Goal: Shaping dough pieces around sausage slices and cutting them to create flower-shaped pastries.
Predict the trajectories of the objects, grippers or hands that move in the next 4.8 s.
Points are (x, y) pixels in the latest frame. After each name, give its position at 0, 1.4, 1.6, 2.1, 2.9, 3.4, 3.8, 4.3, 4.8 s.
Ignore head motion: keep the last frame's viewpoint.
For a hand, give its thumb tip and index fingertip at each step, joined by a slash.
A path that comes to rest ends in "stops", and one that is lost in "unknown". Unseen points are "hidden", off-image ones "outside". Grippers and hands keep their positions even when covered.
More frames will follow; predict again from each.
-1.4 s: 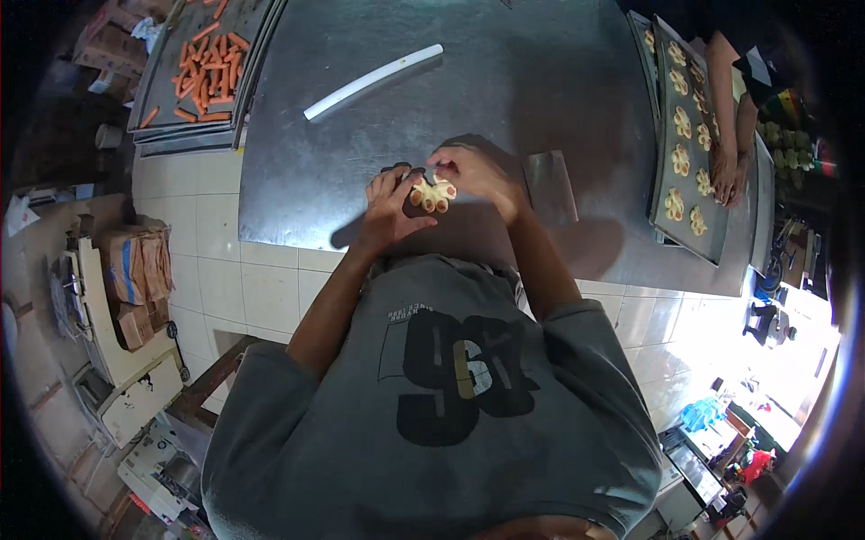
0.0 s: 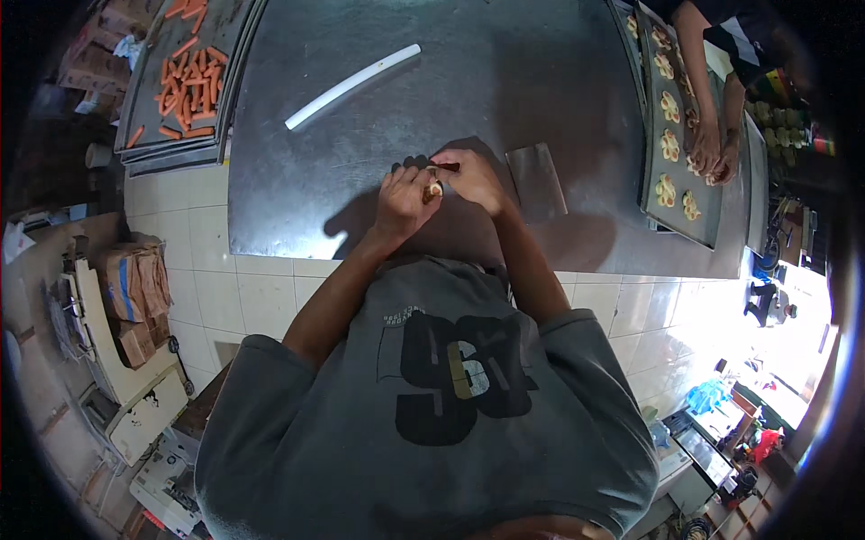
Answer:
left hand: (434, 190)/(430, 175) (414, 172)/(410, 163) (414, 172)/(410, 165) (411, 175)/(409, 169) (415, 222)/(397, 173) (421, 221)/(405, 162) (417, 218)/(407, 170) (417, 213)/(405, 169) (409, 214)/(397, 163)
right hand: (434, 170)/(435, 161) (441, 179)/(441, 171) (437, 182)/(438, 174) (431, 188)/(437, 182) (426, 210)/(429, 174) (435, 203)/(437, 173) (428, 204)/(430, 176) (430, 204)/(436, 172) (423, 215)/(439, 176)

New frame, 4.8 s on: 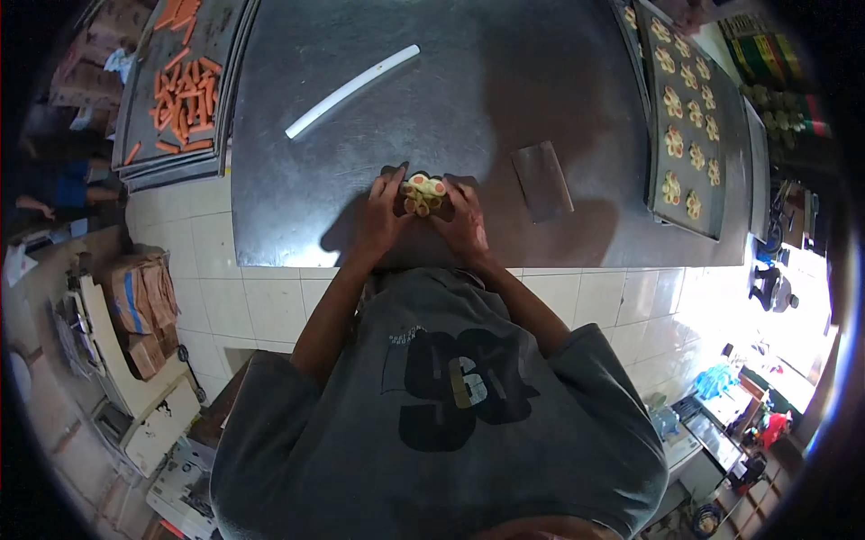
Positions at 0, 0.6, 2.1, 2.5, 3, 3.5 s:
flower-shaped sausage pastry: (423, 196) (412, 197) (696, 209) (694, 197) (705, 199) (705, 199)
left hand: (417, 216)/(403, 166) (395, 213)/(403, 177) (684, 217)/(692, 193) (678, 197)/(689, 174) (686, 238)/(684, 224) (647, 272)/(630, 265)
right hand: (431, 217)/(445, 177) (408, 219)/(431, 185) (690, 223)/(701, 205) (689, 210)/(703, 196) (712, 198)/(714, 185) (697, 167)/(699, 162)

